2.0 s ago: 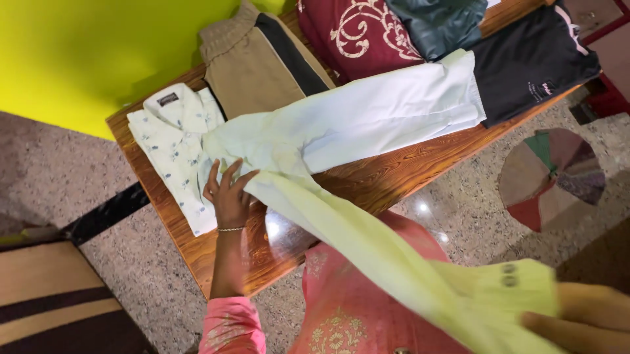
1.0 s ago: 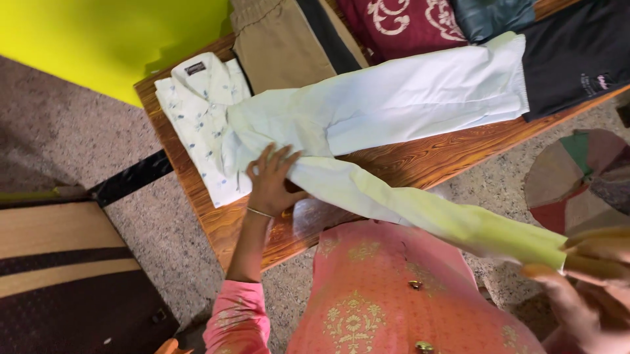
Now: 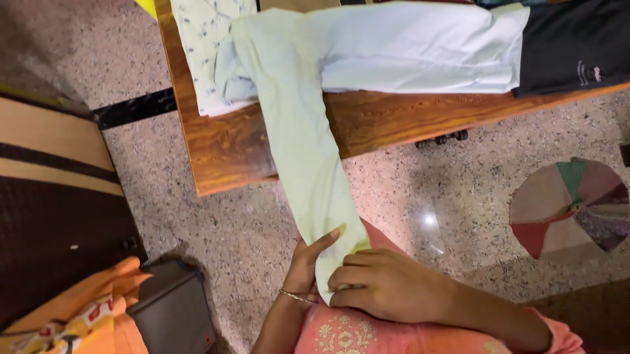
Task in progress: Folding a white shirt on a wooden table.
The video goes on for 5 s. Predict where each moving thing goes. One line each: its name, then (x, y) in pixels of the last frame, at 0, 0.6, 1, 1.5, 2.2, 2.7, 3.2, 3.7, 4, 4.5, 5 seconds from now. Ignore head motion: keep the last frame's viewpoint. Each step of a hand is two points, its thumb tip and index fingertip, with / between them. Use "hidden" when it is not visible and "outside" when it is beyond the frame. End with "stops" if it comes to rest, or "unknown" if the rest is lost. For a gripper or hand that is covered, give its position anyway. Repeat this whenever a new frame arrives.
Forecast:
white long-sleeved shirt: (330, 57) (311, 75) (323, 91) (341, 87) (347, 92) (347, 85) (346, 69) (344, 65) (350, 90) (349, 102) (347, 76)
left hand: (331, 229)/(338, 219) (344, 256)/(343, 242) (351, 274)/(335, 260) (362, 262)/(369, 261) (358, 260)/(353, 256) (356, 256)/(345, 249) (349, 246)/(343, 245) (348, 239)/(344, 234) (348, 237)/(346, 237) (305, 199)/(295, 160) (276, 90)/(245, 75)
right hand: (350, 308)/(340, 302) (369, 244)/(368, 231) (364, 259)/(355, 258) (398, 262)/(387, 252) (361, 310)/(369, 261) (375, 289)/(374, 252) (385, 269)/(373, 255) (381, 273)/(375, 250) (390, 272)/(378, 257) (392, 259)/(379, 236) (399, 222)/(397, 194)

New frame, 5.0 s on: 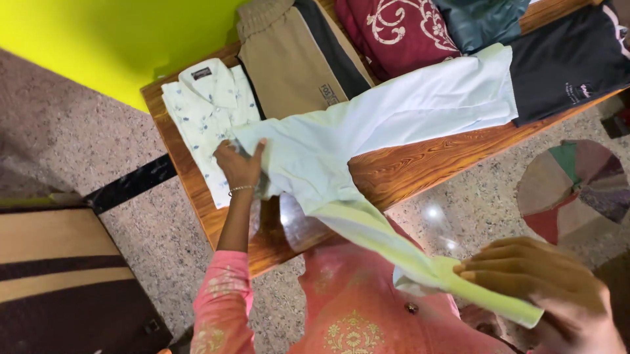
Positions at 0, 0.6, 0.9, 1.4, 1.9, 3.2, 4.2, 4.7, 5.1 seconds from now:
white long-sleeved shirt: (352, 130) (335, 139) (330, 138) (338, 130) (417, 91) (417, 122) (358, 116) (338, 154) (355, 152)
left hand: (269, 147)/(233, 138) (214, 131)/(211, 140) (204, 135)/(196, 141) (194, 125)/(179, 143) (425, 79)/(431, 58) (471, 114)/(494, 80) (281, 246)/(281, 191) (266, 223)/(272, 201) (263, 194)/(257, 188)
right hand: (483, 299)/(474, 271) (461, 254)/(442, 231) (469, 250)/(443, 227) (462, 222)/(447, 207) (465, 211)/(438, 199) (454, 204)/(437, 197) (451, 268)/(424, 243) (492, 352)/(471, 331) (542, 193)/(539, 186)

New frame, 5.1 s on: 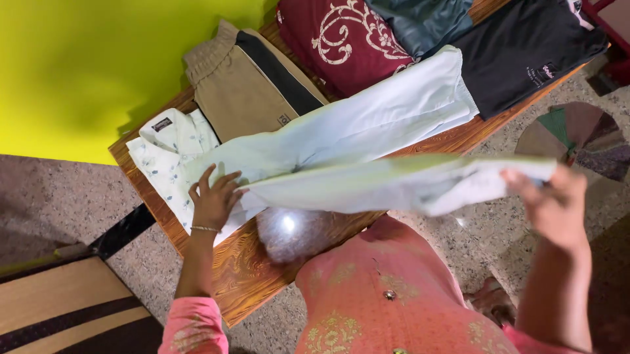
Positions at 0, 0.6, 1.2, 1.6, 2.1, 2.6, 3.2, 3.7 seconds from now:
white long-sleeved shirt: (325, 146) (341, 143) (349, 140) (352, 140) (353, 137) (352, 134) (349, 130) (344, 129)
left hand: (245, 192)/(239, 187) (251, 154)/(234, 157) (250, 157)/(232, 162) (254, 160)/(232, 168) (256, 158)/(234, 164) (252, 156)/(230, 160) (350, 150)/(337, 141) (364, 140)/(344, 120)
right hand: (509, 174)/(506, 167) (458, 89)/(458, 91) (454, 88)/(464, 86) (457, 94)/(463, 91) (442, 91)/(460, 76) (461, 74)/(475, 70) (439, 93)/(485, 92) (453, 89)/(456, 84)

